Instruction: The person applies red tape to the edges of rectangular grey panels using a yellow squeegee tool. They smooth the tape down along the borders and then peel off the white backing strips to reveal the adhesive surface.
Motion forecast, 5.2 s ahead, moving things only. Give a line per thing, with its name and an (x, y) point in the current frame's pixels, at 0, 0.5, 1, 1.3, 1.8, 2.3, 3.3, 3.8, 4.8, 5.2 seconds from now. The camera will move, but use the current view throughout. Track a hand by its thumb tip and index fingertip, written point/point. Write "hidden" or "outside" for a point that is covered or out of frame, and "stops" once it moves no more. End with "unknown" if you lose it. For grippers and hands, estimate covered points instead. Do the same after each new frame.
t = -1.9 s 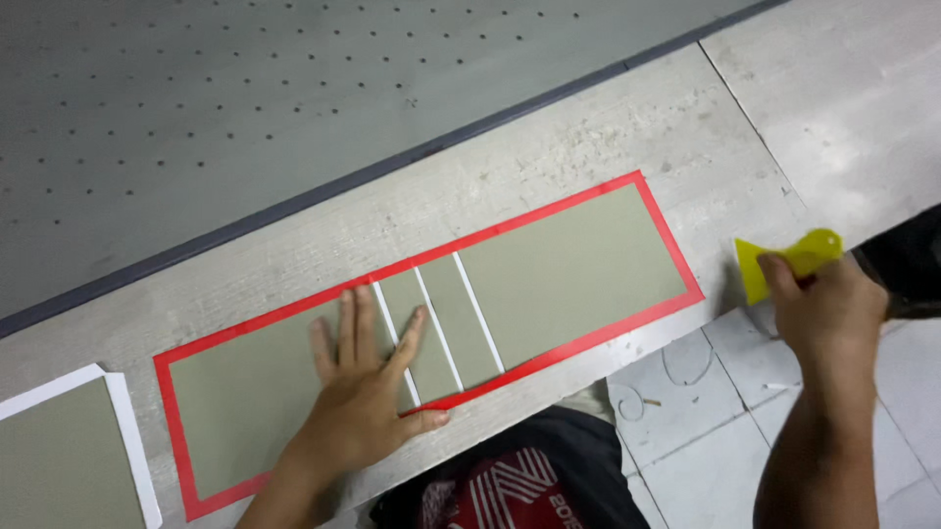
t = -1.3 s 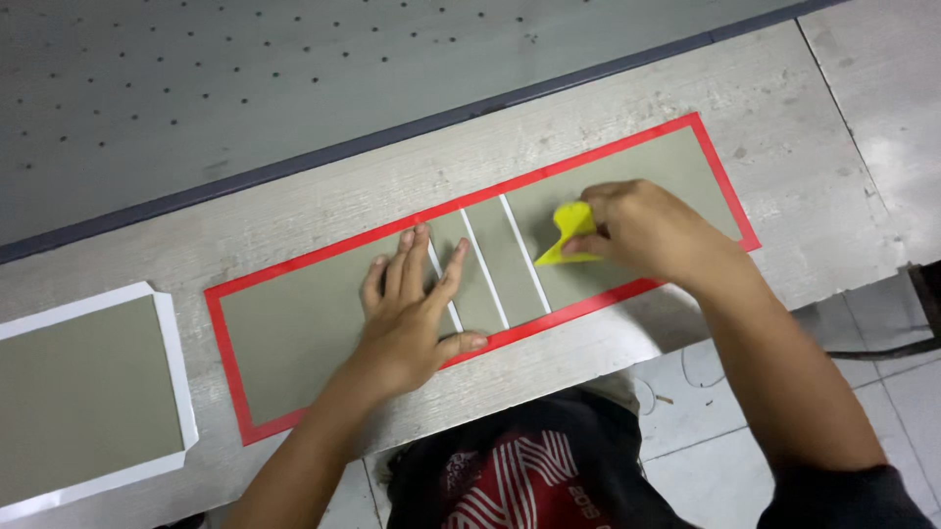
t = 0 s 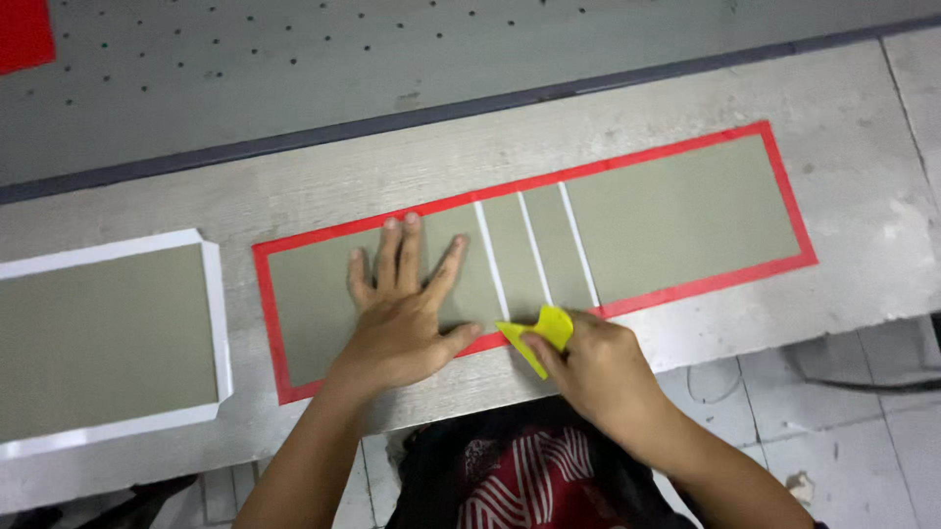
yellow plastic squeegee: (538, 335) (907, 231) (526, 362) (423, 405) (336, 479) (857, 169) outside (644, 34) (738, 237) (646, 243)
grey panel with red covering: (535, 253) (585, 248) (527, 301) (466, 332) (490, 319) (603, 265) outside outside stops
grey panel with red covering: (96, 342) (96, 342) (96, 342) (96, 342) (96, 342) (96, 342) (41, 324) (266, 304) (406, 300) (410, 303)
left hand: (492, 336)/(461, 239) (504, 331)/(463, 224) (484, 330)/(467, 231) (454, 301)/(462, 239) (457, 311)/(458, 240) (398, 355)/(322, 287) (211, 341)/(109, 320) (464, 325)/(477, 301) (628, 275)/(622, 242) (639, 226)/(651, 201)
right hand: (538, 324)/(563, 321) (890, 223)/(914, 259) (558, 369)/(528, 333) (441, 402)/(417, 371) (355, 467)/(340, 458) (844, 190)/(832, 205) outside (618, 57)/(607, 14) (712, 224)/(711, 224) (653, 254)/(656, 250)

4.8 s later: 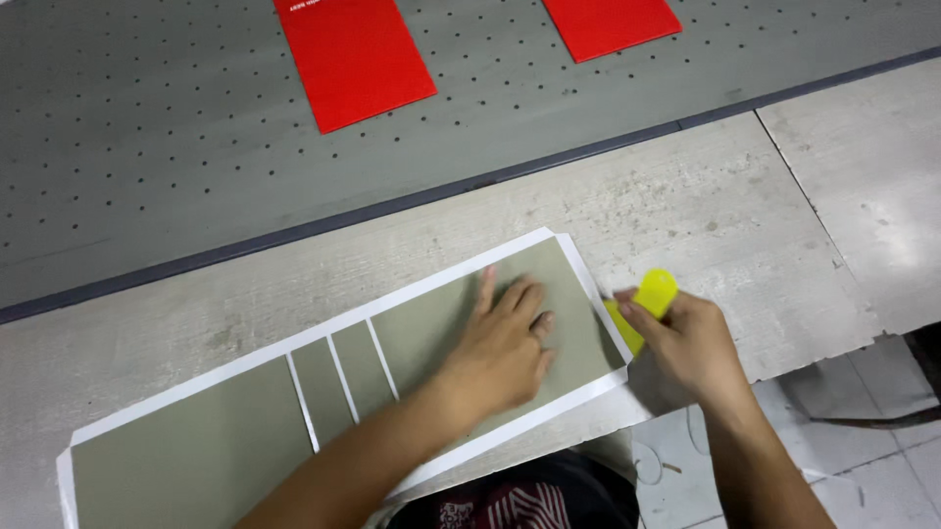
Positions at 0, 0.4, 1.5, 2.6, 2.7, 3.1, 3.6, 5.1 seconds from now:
yellow plastic squeegee: (641, 309) (570, 318) (567, 262) (475, 413) (467, 391) (523, 385) (757, 355) (618, 369)
grey panel with red covering: (347, 394) (332, 398) (324, 403) (407, 264) (388, 253) (358, 340) (377, 361) (401, 363)
left hand: (549, 351)/(547, 320) (551, 307)/(561, 283) (500, 258)/(534, 227) outside outside/(212, 11) (95, 335)/(77, 384) (630, 426)/(584, 311) (598, 300)/(624, 298)
right hand: (615, 300)/(619, 297) (577, 327)/(581, 323) (569, 267)/(540, 259) (518, 418)/(480, 394) (499, 384)/(475, 374) (559, 402)/(505, 366) (749, 340)/(729, 344) (640, 400)/(631, 346)

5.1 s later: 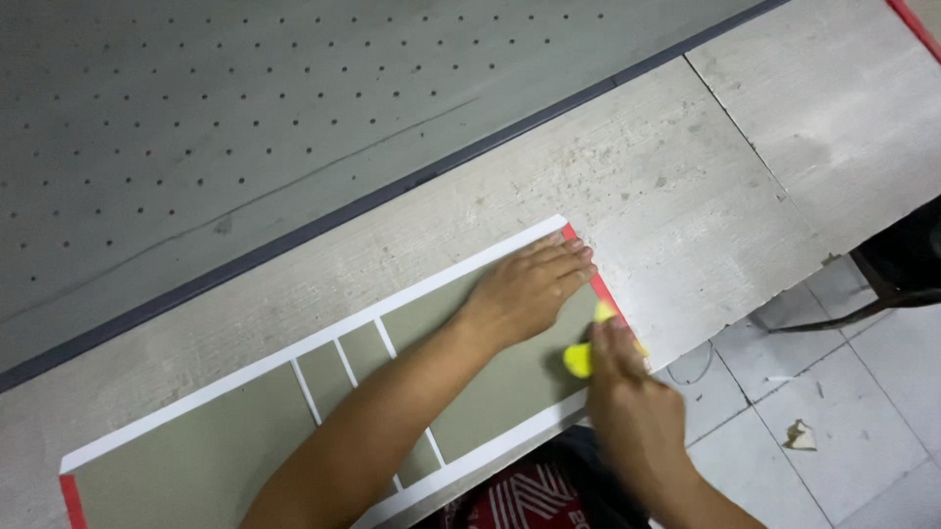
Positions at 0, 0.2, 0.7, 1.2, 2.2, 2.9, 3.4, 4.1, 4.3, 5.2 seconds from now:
yellow plastic squeegee: (594, 345) (618, 274) (577, 295) (655, 347) (51, 437) (66, 441) (453, 200) (593, 184) (591, 186) (600, 196)
grey panel with red covering: (369, 413) (364, 418) (364, 423) (364, 420) (350, 442) (361, 433) (395, 413) (391, 419) stops
left hand: (562, 282)/(587, 274) (533, 263)/(565, 267) (522, 241)/(548, 241) (567, 316)/(568, 306) (181, 500)/(74, 523) (182, 498)/(79, 521) (204, 499)/(102, 497) (521, 312)/(477, 249) (521, 315)/(474, 248) (528, 318)/(471, 254)
right hand: (620, 371)/(602, 320) (615, 315)/(612, 295) (595, 313)/(566, 297) (648, 357)/(627, 336) (44, 472)/(74, 425) (72, 466)/(93, 416) (444, 236)/(472, 224) (590, 209)/(597, 179) (587, 212)/(600, 181) (596, 214)/(599, 191)

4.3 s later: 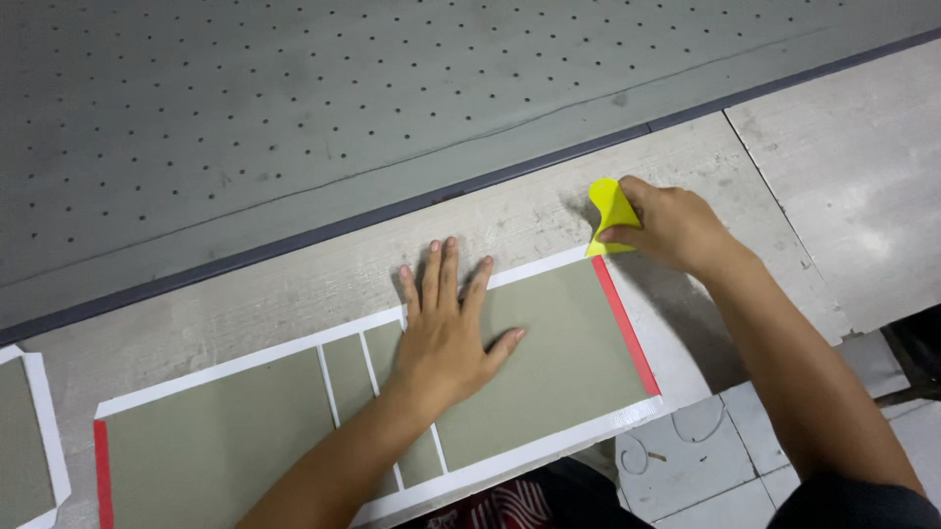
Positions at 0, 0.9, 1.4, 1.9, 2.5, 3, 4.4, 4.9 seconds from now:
yellow plastic squeegee: (610, 217) (618, 228) (611, 312) (530, 291) (544, 329) (465, 306) (404, 311) (354, 397)
grey panel with red covering: (382, 408) (380, 410) (378, 409) (376, 402) (371, 413) (376, 414) (369, 419) (366, 425)
left hand: (520, 331)/(485, 260) (527, 335)/(483, 265) (493, 322)/(498, 287) (482, 319)/(492, 295) (438, 362)/(417, 306) (413, 368)/(414, 314) (303, 402)/(314, 350) (298, 407)/(299, 353)
right hand: (603, 242)/(620, 214) (611, 245)/(618, 223) (624, 313)/(586, 310) (565, 299)/(524, 297) (553, 332)/(523, 327) (501, 316)/(460, 312) (426, 332)/(391, 338) (372, 395)/(332, 401)

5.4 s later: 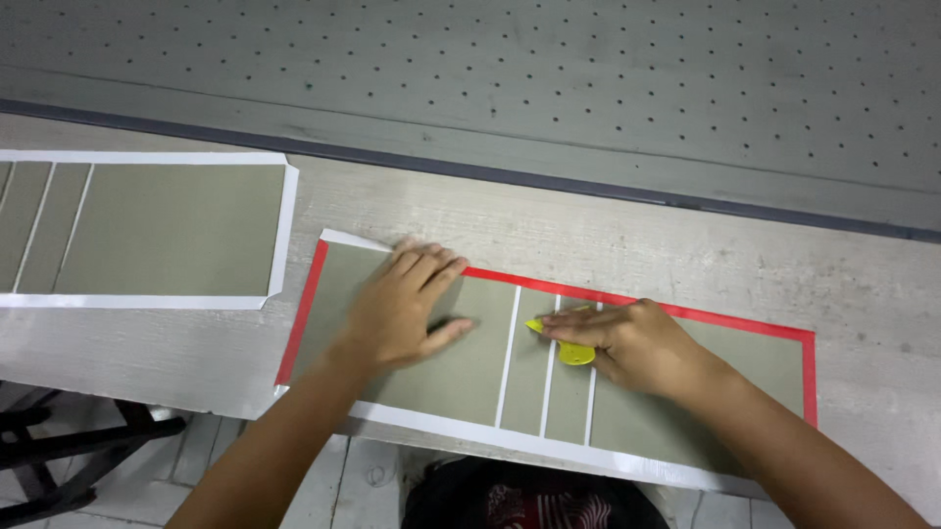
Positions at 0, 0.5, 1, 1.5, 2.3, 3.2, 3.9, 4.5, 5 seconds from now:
yellow plastic squeegee: (570, 338) (493, 328) (489, 320) (428, 317) (392, 256) (395, 327) (781, 320) (937, 351) outside
grey panel with red covering: (550, 367) (546, 363) (542, 365) (536, 362) (528, 358) (533, 364) (541, 369) (554, 363) (755, 323)
left hand: (471, 329)/(462, 260) (428, 312)/(452, 264) (385, 298)/(402, 258) (375, 304)/(393, 253) (343, 293)/(323, 274) (352, 314)/(326, 263) (382, 316)/(390, 249) (707, 401)/(714, 304) outside
right hand: (578, 349)/(543, 336) (516, 329)/(480, 312) (519, 329)/(473, 314) (449, 322)/(412, 308) (399, 274)/(382, 273) (397, 316)/(372, 326) (764, 310)/(787, 368) (926, 341)/(910, 389) outside/(825, 522)

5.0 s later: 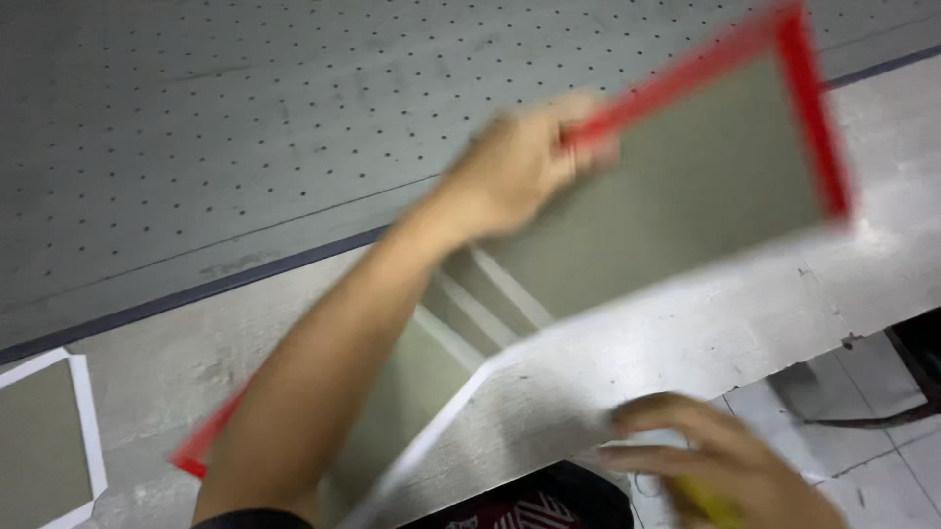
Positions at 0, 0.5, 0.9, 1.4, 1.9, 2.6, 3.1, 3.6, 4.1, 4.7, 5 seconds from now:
yellow plastic squeegee: (706, 500) (626, 378) (488, 312) (241, 321) (243, 319) (626, 195) (681, 217) (713, 205) (640, 271) (622, 311) (591, 339)
grey panel with red covering: (478, 316) (492, 304) (480, 355) (463, 361) (461, 360) (460, 384) (456, 381) (452, 380) stops
left hand: (603, 150)/(593, 141) (327, 342)/(327, 328) (264, 462)/(255, 453) (314, 412)/(248, 377) (315, 410)/(249, 375) (279, 453)/(210, 411) (520, 349)/(505, 284) (550, 322)/(514, 259) (530, 321)/(528, 286) (519, 315)/(527, 297) (513, 314)/(522, 297)
right hand: (668, 474)/(614, 451) (631, 393)/(590, 350) (459, 343)/(457, 340) (225, 346)/(244, 297) (241, 347)/(258, 294) (596, 221)/(614, 220) (672, 240)/(686, 214) (697, 230)/(710, 198) (626, 272)/(614, 265) (623, 307)/(580, 302) (587, 342)/(561, 338)

